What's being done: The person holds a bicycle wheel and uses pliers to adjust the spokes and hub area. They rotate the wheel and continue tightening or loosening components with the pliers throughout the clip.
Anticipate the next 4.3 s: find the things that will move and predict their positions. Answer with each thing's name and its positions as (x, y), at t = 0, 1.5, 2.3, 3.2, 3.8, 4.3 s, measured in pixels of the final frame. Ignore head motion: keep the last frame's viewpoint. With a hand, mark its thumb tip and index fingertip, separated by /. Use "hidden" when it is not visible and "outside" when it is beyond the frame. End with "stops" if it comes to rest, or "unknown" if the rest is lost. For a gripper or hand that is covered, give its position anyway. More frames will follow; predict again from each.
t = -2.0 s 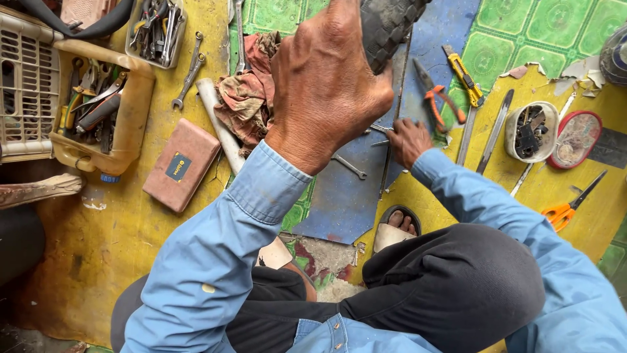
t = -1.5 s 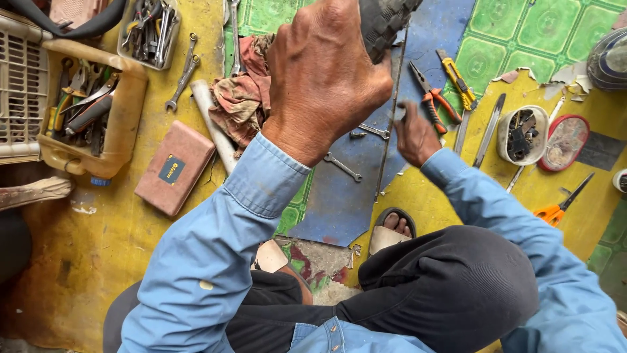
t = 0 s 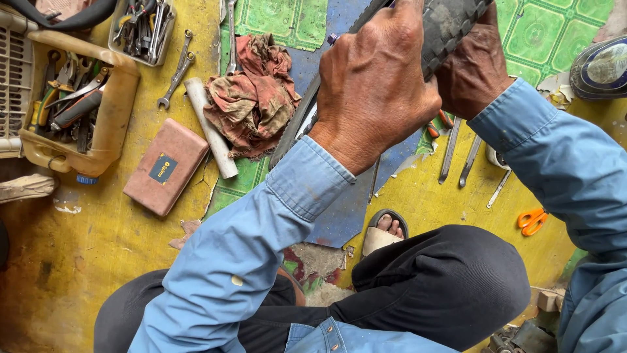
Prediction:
left hand: (427, 65)/(413, 6) (434, 69)/(427, 16) (460, 72)/(459, 9) (437, 52)/(428, 13) (439, 61)/(428, 23) (439, 59)/(431, 19)
right hand: (418, 62)/(404, 25) (413, 79)/(408, 41) (379, 106)/(383, 97) (425, 55)/(430, 37) (412, 46)/(407, 36) (414, 48)/(410, 34)

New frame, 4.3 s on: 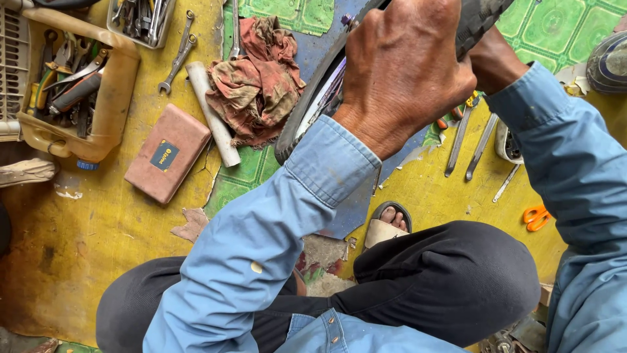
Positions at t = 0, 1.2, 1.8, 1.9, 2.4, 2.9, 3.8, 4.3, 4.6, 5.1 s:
bicycle wheel with black knobby tire and purple rim: (392, 49) (385, 45) (393, 32) (393, 33) (398, 25) (401, 32) (396, 67) (397, 70) (394, 68) (402, 70)
thin metal spoke piece: hidden hidden hidden (464, 71) (460, 50) (455, 30) hidden hidden hidden hidden
left hand: (455, 46)/(449, 2) (455, 33)/outside (441, 24)/(421, 21) (442, 26)/(421, 27) (445, 16)/(426, 22) (432, 33)/(402, 8) (367, 142)/(348, 92) (381, 140)/(356, 92) (369, 144)/(347, 92) (378, 148)/(355, 98)
right hand: (426, 35)/(422, 19) (394, 86)/(398, 67) (428, 76)/(437, 74) (437, 63)/(443, 63) (402, 81)/(404, 93) (437, 29)/(440, 38) (427, 72)/(423, 92) (420, 72)/(414, 75) (432, 61)/(420, 66) (413, 68)/(404, 66)

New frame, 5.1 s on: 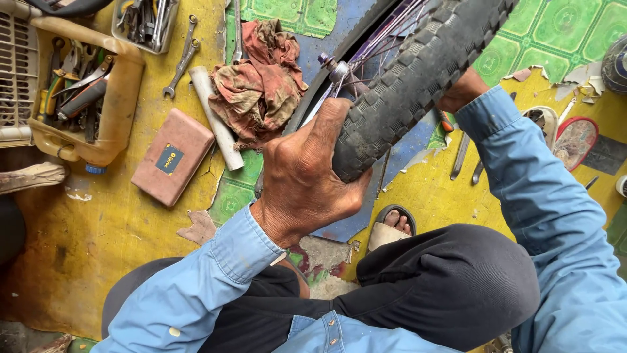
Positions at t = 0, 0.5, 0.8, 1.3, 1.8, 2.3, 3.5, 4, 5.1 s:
bicycle wheel with black knobby tire and purple rim: (402, 78) (393, 71) (392, 73) (395, 73) (388, 68) (392, 69) (392, 73) (318, 59) hidden
thin metal spoke piece: hidden hidden hidden hidden hidden hidden hidden (459, 84) (409, 129)
left hand: (378, 156)/(353, 107) (371, 148)/(348, 97) (370, 149)/(349, 97) (372, 150)/(349, 98) (364, 138)/(341, 89) (366, 131)/(347, 87) (365, 137)/(342, 96) (329, 66)/(297, 9) unknown
right hand: (418, 69)/(409, 66) (439, 67)/(435, 70) (411, 73)/(418, 75) (421, 68)/(415, 63) (405, 92)/(402, 85) (384, 101)/(378, 86) (449, 54)/(447, 65) (474, 75)/(472, 88) (456, 95)/(445, 93)

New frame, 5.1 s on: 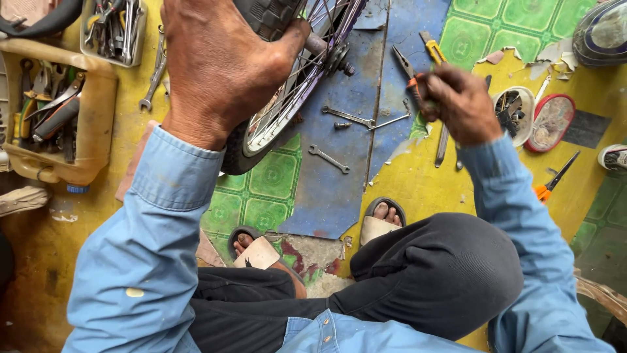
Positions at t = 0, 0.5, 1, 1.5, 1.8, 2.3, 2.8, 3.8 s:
bicycle wheel with black knobby tire and purple rim: hidden (307, 39) (307, 36) (311, 30) (318, 31) (325, 29) (350, 38) (352, 40)
needle-nose pliers with orange and black handles: (412, 81) (412, 81) (412, 81) (436, 78) (426, 83) (422, 72) stops
right hand: (433, 83)/(421, 82) (381, 61)/(388, 46) (403, 107)/(429, 71) (420, 93)/(437, 97) (427, 104)/(429, 71) (431, 91)/(431, 56) (424, 88)/(422, 51) (431, 83)/(427, 44)

